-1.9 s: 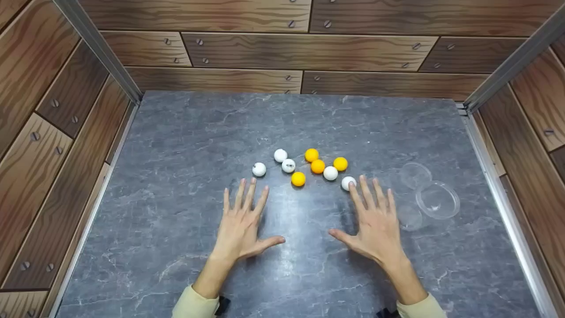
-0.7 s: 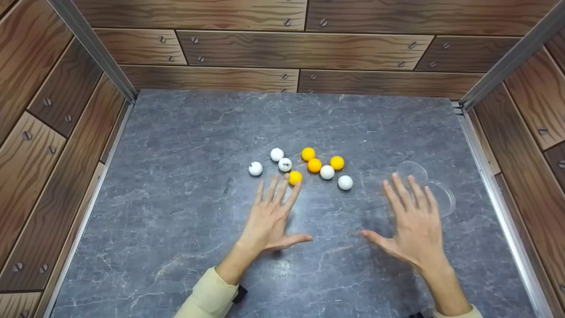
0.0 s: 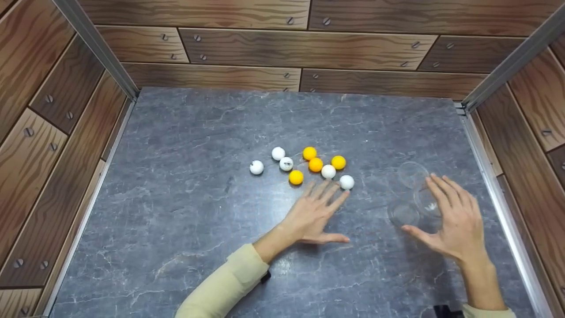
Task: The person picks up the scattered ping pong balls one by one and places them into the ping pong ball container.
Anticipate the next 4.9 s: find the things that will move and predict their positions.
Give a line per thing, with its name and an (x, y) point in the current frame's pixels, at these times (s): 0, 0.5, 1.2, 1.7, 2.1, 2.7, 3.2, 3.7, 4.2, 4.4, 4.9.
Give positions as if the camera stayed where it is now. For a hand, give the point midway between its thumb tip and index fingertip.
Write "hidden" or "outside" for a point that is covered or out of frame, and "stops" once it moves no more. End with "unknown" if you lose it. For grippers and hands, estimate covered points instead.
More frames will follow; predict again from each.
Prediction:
clear plastic cylindrical container: (422, 206) (422, 206) (422, 206) (422, 207) (421, 206) (418, 206) (414, 207) (408, 209) (404, 210) (399, 210) (389, 211)
left hand: (355, 216) (383, 219) (399, 211) (404, 205) (407, 206) (407, 205) (401, 206) (397, 207) (392, 208) (389, 210) (380, 211)
right hand: (420, 206) (437, 205) (437, 208) (431, 210) (427, 212) (425, 212) (421, 212) (415, 212) (409, 214) (406, 214) (396, 215)

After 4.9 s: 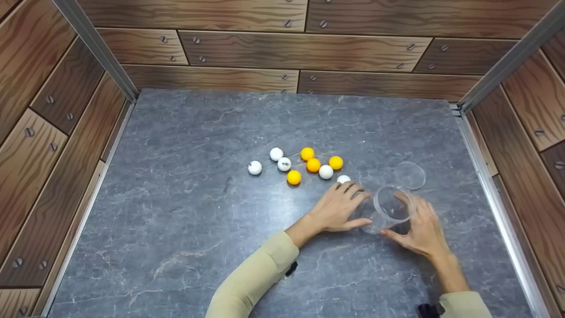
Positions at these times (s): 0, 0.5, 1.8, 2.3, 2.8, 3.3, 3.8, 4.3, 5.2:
clear plastic cylindrical container: (386, 209) (376, 211) (344, 211) (332, 210) (322, 209) (316, 208) stops
left hand: (377, 210) (367, 211) (337, 211) (326, 210) (319, 210) stops
right hand: (393, 215) (383, 216) (353, 215) (341, 214) (332, 214) (326, 213) (323, 213) (332, 211) (347, 190)

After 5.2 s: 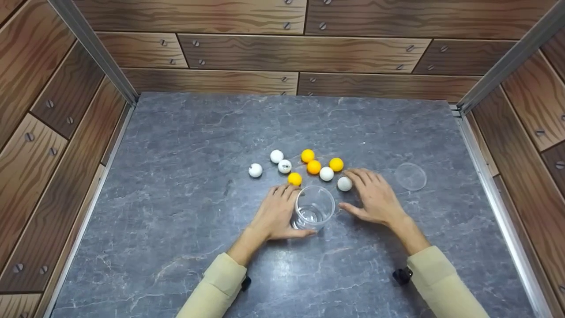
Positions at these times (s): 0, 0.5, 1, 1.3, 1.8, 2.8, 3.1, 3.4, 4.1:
right hand: (348, 191) (351, 187) (350, 185) (349, 185) (349, 187) (353, 183) (353, 181) stops

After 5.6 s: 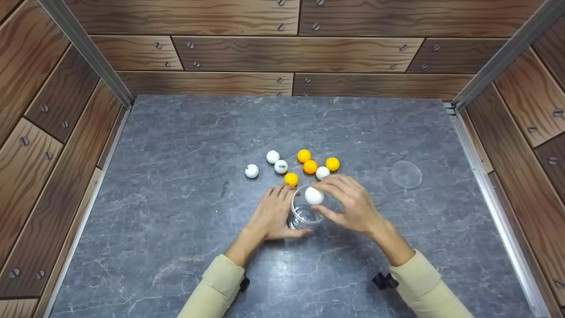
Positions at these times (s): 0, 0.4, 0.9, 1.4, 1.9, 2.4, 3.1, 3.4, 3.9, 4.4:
white ping pong ball: (314, 195) (310, 199) (305, 200) (299, 224) stops
right hand: (319, 199) (315, 202) (313, 202) (313, 202) (316, 205) (325, 202) (342, 182) (344, 177) (345, 172) (343, 172)

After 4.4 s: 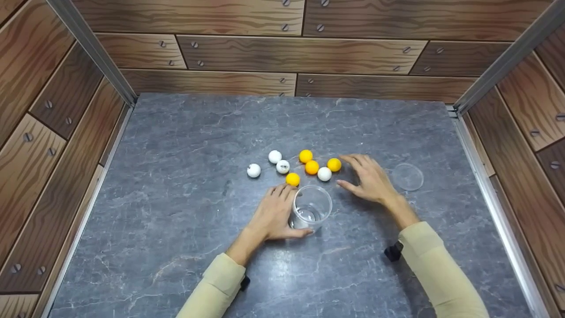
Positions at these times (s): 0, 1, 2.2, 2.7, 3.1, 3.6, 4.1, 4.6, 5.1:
orange ping pong ball: (335, 165) (335, 165) (333, 163) (338, 164) (344, 165) (352, 166) (355, 167) (358, 169) (353, 169)
right hand: (345, 173) (339, 169) (338, 168) (342, 169) (349, 170) (356, 171) stops

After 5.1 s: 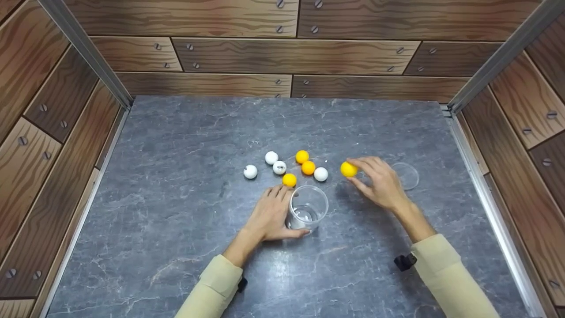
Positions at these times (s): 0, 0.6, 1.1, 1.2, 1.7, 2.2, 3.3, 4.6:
orange ping pong ball: (349, 169) (341, 171) (335, 177) (333, 178) (325, 185) (315, 191) (304, 199) (311, 216)
right hand: (354, 174) (348, 176) (340, 182) (339, 183) (331, 190) (321, 195) (312, 203) (317, 199)

